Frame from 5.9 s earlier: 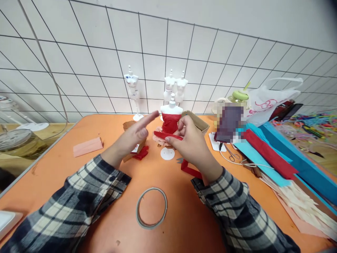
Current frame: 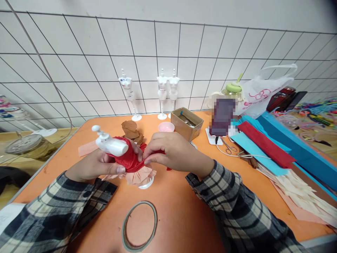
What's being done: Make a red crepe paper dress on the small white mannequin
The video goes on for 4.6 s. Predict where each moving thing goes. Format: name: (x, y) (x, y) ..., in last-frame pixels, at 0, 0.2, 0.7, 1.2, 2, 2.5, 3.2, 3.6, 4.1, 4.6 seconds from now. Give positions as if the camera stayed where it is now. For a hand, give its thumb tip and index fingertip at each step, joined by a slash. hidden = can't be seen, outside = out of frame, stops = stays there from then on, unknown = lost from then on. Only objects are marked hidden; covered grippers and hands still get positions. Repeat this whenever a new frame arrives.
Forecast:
small white mannequin in red and pink paper dress: (128, 159) (130, 160) (129, 165) (136, 151) (134, 152) (140, 153) (145, 154) (132, 157) (135, 154) (131, 160)
red crepe paper strip: (143, 162) (144, 161) (149, 159) (148, 156) (151, 150) (158, 142) (159, 143) (155, 149) (156, 149) (154, 155)
left hand: (127, 169)/(140, 157) (128, 171)/(142, 156) (126, 174)/(135, 149) unknown
right hand: (145, 159)/(146, 162) (145, 160)/(146, 162) (142, 166)/(144, 165) (140, 161)/(148, 165) (149, 153)/(148, 154) (154, 145)/(153, 146) (156, 143)/(153, 146) (153, 151)/(152, 153) (149, 156)/(152, 153) (148, 164)/(149, 161)

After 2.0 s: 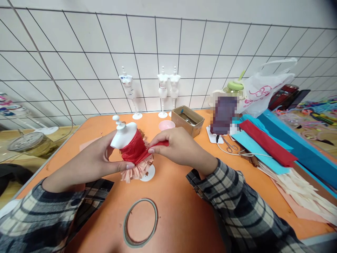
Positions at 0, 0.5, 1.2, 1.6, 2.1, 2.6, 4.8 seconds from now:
small white mannequin in red and pink paper dress: (134, 150) (141, 151) (146, 152) (133, 155) (135, 152) (132, 158) (133, 153)
red crepe paper strip: (152, 148) (159, 140) (160, 141) (156, 147) (157, 147) (155, 152) (149, 150)
right hand: (149, 150)/(149, 152) (155, 143)/(153, 144) (156, 141)/(154, 144) (153, 149)/(153, 151) (150, 153)/(153, 151) (149, 162)/(149, 159) (146, 154)/(148, 154)

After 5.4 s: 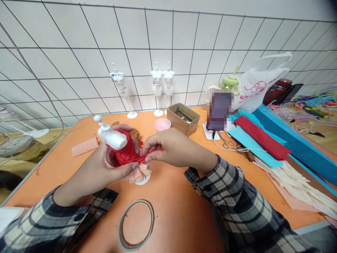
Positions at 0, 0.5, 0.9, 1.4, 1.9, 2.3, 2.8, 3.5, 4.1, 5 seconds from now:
small white mannequin in red and pink paper dress: (125, 151) (124, 146) (125, 146) (130, 148) (130, 148) (129, 148) (133, 146) (146, 138) (146, 142) (141, 164)
red crepe paper strip: (143, 157) (142, 150) (142, 155) (139, 157) (139, 153) (136, 155) (138, 155) (144, 145) (144, 152) (141, 175)
left hand: (139, 159)/(133, 127) (134, 155)/(132, 131) (130, 159)/(130, 138) (129, 163)/(135, 149) (143, 159)/(142, 158) (144, 161)/(146, 149) (135, 155)/(132, 147) (134, 145)/(136, 130) (131, 151)/(130, 152) (132, 173)/(139, 156)
right hand: (148, 156)/(144, 157) (144, 149)/(144, 153) (143, 156)/(142, 159) (145, 152)/(146, 154) (143, 152)/(142, 141) (141, 153)/(141, 143) (142, 149)/(146, 145) (151, 144)/(149, 129) (154, 150)/(149, 124) (150, 166)/(148, 161)

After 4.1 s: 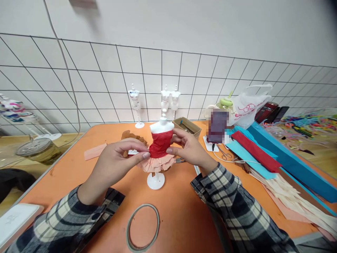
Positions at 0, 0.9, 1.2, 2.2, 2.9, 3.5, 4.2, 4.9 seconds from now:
small white mannequin in red and pink paper dress: (160, 145) (155, 164) (155, 164) (151, 156) (153, 155) (155, 154) (154, 149) (156, 153)
red crepe paper strip: (158, 153) (155, 172) (155, 172) (164, 163) (161, 161) (162, 158) (160, 160) (166, 157)
left hand: (149, 152)/(147, 153) (149, 169)/(152, 158) (151, 170)/(154, 155) (156, 164)/(156, 148) (157, 169)/(157, 153) (158, 167)/(159, 154) (159, 162)/(156, 154) (156, 161)/(161, 151)
right hand: (166, 152)/(162, 133) (162, 165)/(160, 161) (161, 167)/(159, 163) (178, 160)/(160, 149) (165, 166)/(166, 160) (166, 158)/(168, 158) (162, 163)/(167, 166) (170, 157)/(171, 158)

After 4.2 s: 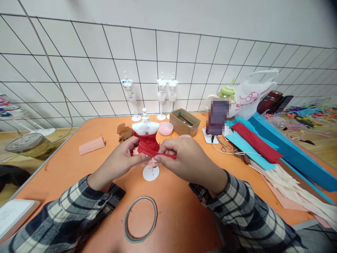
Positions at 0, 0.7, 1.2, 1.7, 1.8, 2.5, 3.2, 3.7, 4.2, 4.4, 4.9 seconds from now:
small white mannequin in red and pink paper dress: (147, 142) (150, 146) (149, 166) (133, 212) (131, 221) (135, 206) (147, 138) (146, 140) (150, 139) (151, 139) (147, 141)
red crepe paper strip: (155, 153) (161, 150) (164, 154) (154, 181) (151, 191) (151, 186) (146, 146) (148, 145) (151, 145) (151, 145) (148, 147)
right hand: (156, 157)/(162, 159) (166, 151)/(167, 151) (161, 156)/(162, 156) (145, 194)/(134, 188) (144, 201)/(133, 195) (146, 193)/(142, 187) (149, 148)/(157, 139) (158, 142)/(159, 143) (158, 144)/(161, 143) (158, 142)/(161, 141) (155, 146)/(155, 144)

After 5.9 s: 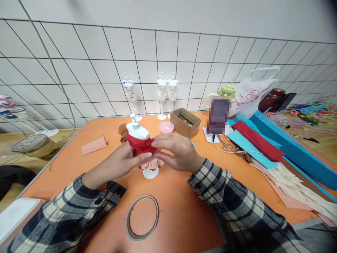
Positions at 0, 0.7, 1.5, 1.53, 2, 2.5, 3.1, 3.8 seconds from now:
small white mannequin in red and pink paper dress: (142, 145) (142, 146) (142, 148) (142, 148) (145, 145) (144, 142) (154, 138) (152, 138)
red crepe paper strip: (147, 150) (146, 151) (146, 153) (146, 153) (147, 150) (146, 149) (153, 145) (150, 146)
left hand: (154, 155)/(153, 153) (154, 156)/(153, 155) (156, 158)/(154, 154) (156, 158)/(155, 153) (157, 153)/(157, 145) (158, 154)/(151, 139) (151, 144)/(153, 137) (154, 156)/(153, 132)
right hand: (156, 154)/(148, 150) (153, 149)/(154, 153) (152, 153)/(152, 147) (151, 153)/(152, 146) (155, 147)/(154, 145) (152, 151)/(150, 144) (155, 145)/(161, 141) (156, 146)/(159, 139)

